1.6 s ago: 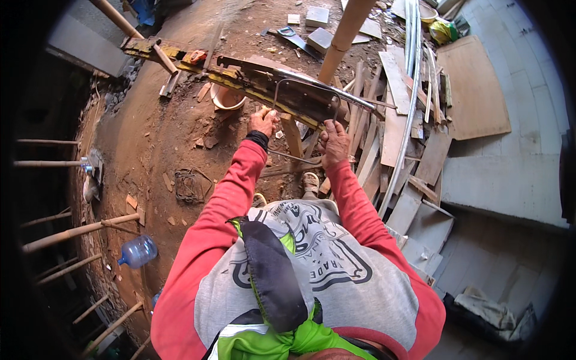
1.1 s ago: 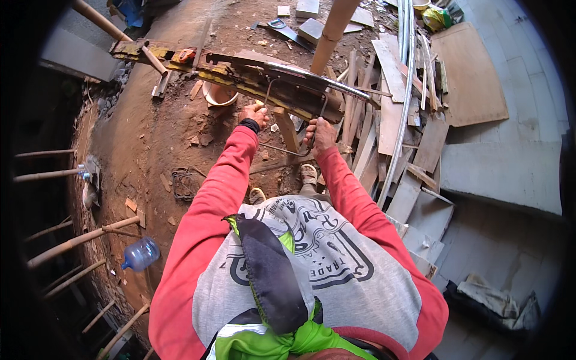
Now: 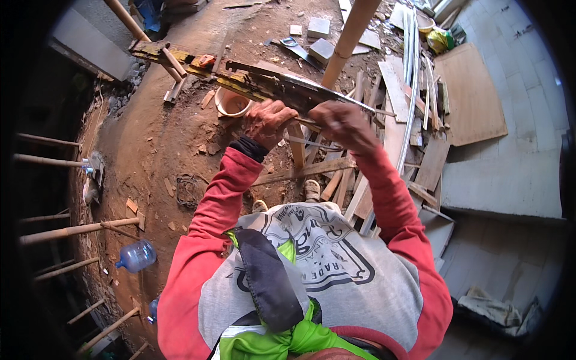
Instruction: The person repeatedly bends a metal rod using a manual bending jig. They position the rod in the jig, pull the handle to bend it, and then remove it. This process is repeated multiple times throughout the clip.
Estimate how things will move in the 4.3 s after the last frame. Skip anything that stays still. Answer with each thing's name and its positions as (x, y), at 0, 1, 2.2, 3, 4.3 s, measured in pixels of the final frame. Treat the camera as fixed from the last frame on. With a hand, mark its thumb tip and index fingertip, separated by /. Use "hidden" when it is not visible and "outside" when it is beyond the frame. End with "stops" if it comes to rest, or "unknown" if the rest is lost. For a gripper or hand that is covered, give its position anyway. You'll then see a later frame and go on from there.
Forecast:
bent rectangular metal rod: (308, 121) (297, 164) (309, 128) (307, 133) (306, 132)
left hand: (296, 122)/(299, 108) (269, 130)/(265, 134) (280, 111)/(278, 110) (279, 115)/(277, 110) (276, 117)/(274, 113)
right hand: (327, 111)/(318, 111) (318, 153)/(312, 159) (340, 130)/(334, 133) (335, 129)/(329, 133) (358, 105)/(361, 94)

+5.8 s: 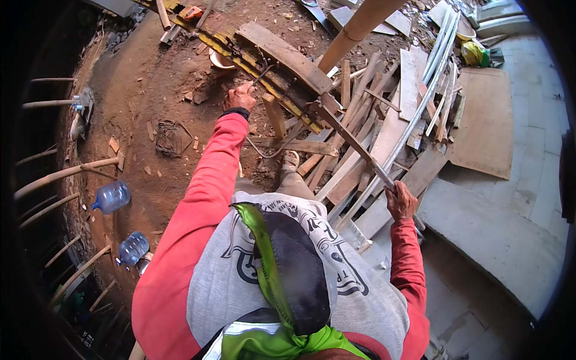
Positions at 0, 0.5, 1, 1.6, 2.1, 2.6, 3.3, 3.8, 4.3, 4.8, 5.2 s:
bent rectangular metal rod: (279, 113) (278, 115) (277, 115) (281, 113) (284, 91) (290, 110) (215, 158) (219, 150) (214, 141) (211, 187) (222, 207)
long metal bending handle: (369, 162) (363, 178) (334, 180) (296, 169) (280, 150) (343, 222) (307, 64) (290, 57) (299, 60) stops
left hand: (250, 89)/(250, 83) (251, 89)/(250, 83) (252, 86)/(251, 81) (258, 87)/(258, 82) (262, 75)/(263, 72) (278, 73)/(282, 78) (201, 157)/(204, 150) (162, 183)/(176, 174) (121, 168)/(148, 154) (125, 211)/(141, 209) (141, 251)/(149, 243)
right hand: (386, 191)/(395, 185) (376, 203)/(374, 213) (336, 221)/(342, 223) (275, 212)/(280, 218) (247, 188)/(250, 190) (296, 228)/(292, 235) (325, 93)/(335, 88) (307, 75)/(315, 67) (233, 144)/(228, 142) (221, 218)/(211, 214) (233, 237)/(201, 222)

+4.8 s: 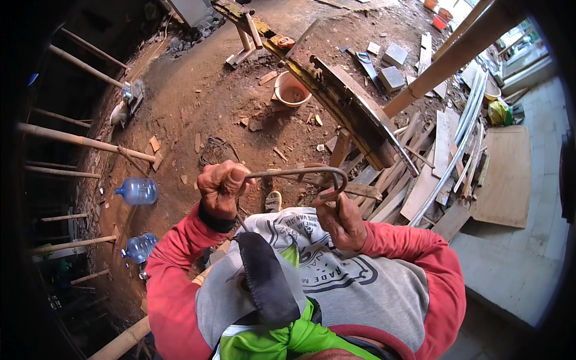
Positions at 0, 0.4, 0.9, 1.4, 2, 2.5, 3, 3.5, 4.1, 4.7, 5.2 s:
bent rectangular metal rod: (290, 193) (297, 213) (288, 191) (293, 187) (239, 210) (224, 151) (224, 151) (224, 151) (224, 151) (224, 151) hidden
left hand: (239, 172)/(245, 180) (254, 211)/(253, 211) (237, 160)/(247, 170) (256, 191)/(260, 189) (207, 195)/(206, 194) (197, 196)/(197, 194) (230, 229)/(231, 226) (123, 266)/(139, 267) (133, 242)/(161, 238) (107, 67)/(121, 57) outside
right hand: (324, 208)/(317, 202) (317, 235)/(302, 210) (329, 192)/(323, 185) (304, 169)/(304, 169) (351, 217)/(354, 216) (263, 216)/(267, 216) (293, 202)/(295, 202) (300, 227)/(303, 229) (297, 223)/(300, 227) (258, 164)/(261, 170) (238, 104)/(242, 109)

